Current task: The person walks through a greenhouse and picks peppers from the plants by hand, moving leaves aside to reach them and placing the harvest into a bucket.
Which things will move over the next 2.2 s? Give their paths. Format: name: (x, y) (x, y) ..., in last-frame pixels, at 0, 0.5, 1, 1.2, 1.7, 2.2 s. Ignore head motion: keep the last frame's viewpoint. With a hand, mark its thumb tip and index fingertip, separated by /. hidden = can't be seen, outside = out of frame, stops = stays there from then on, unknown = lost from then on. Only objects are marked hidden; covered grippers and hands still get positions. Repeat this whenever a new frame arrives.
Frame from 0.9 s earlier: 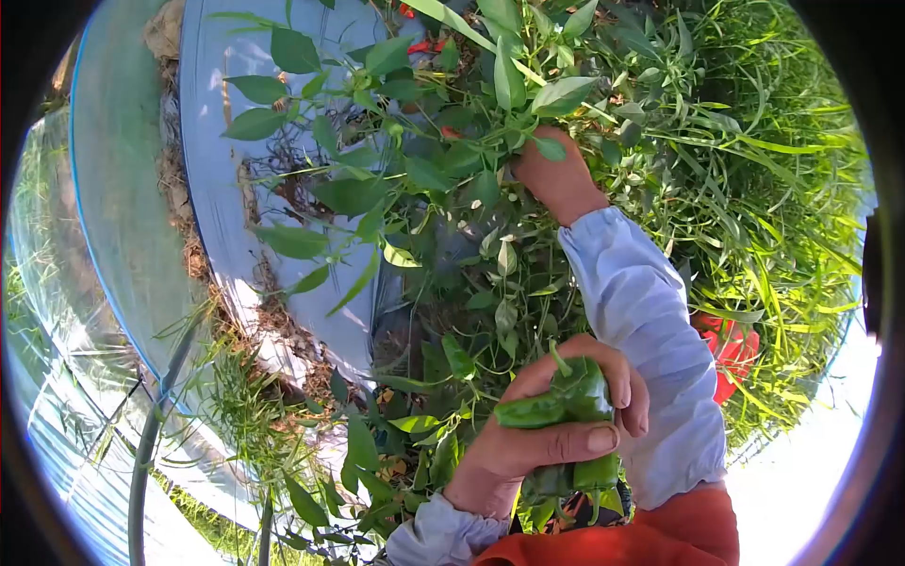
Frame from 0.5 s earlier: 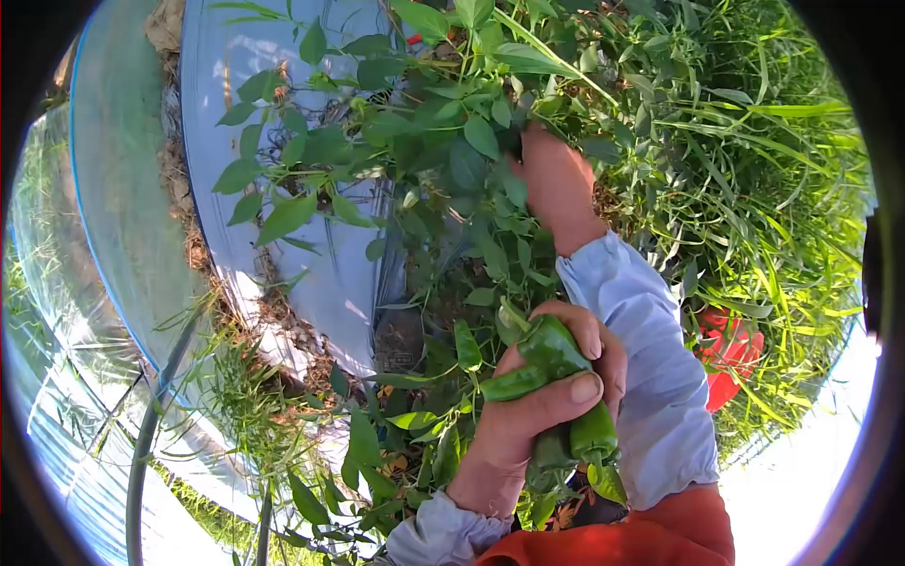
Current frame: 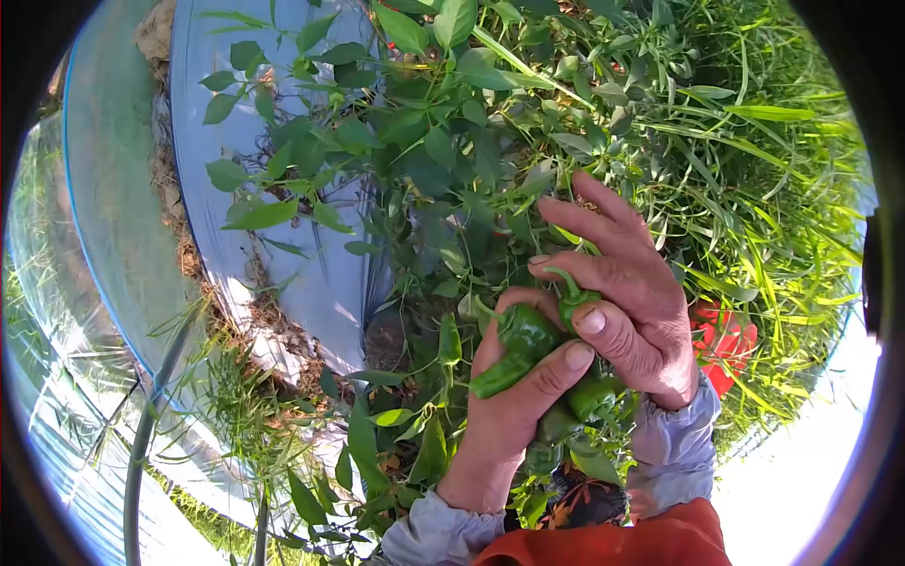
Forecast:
bunch of green peppers: (544, 371) (545, 411) (494, 397) (516, 393) (505, 389) (501, 411)
green pepper with curved stem: (581, 313) (597, 385) (543, 354) (566, 348) (558, 349) (554, 366)
leafy pepper plant: (403, 141) (384, 152) (495, 261) (513, 241) (446, 223) (343, 153)
left hand: (589, 350)/(557, 314) (590, 428)/(612, 311) (531, 403)/(563, 298) (555, 396)/(578, 300) (559, 395)/(570, 300) (557, 413)/(574, 309)
right hand: (591, 322)/(548, 260) (374, 44)/(390, 51) (567, 210)/(536, 198) (557, 199)/(526, 170) (530, 238)/(481, 211) outside

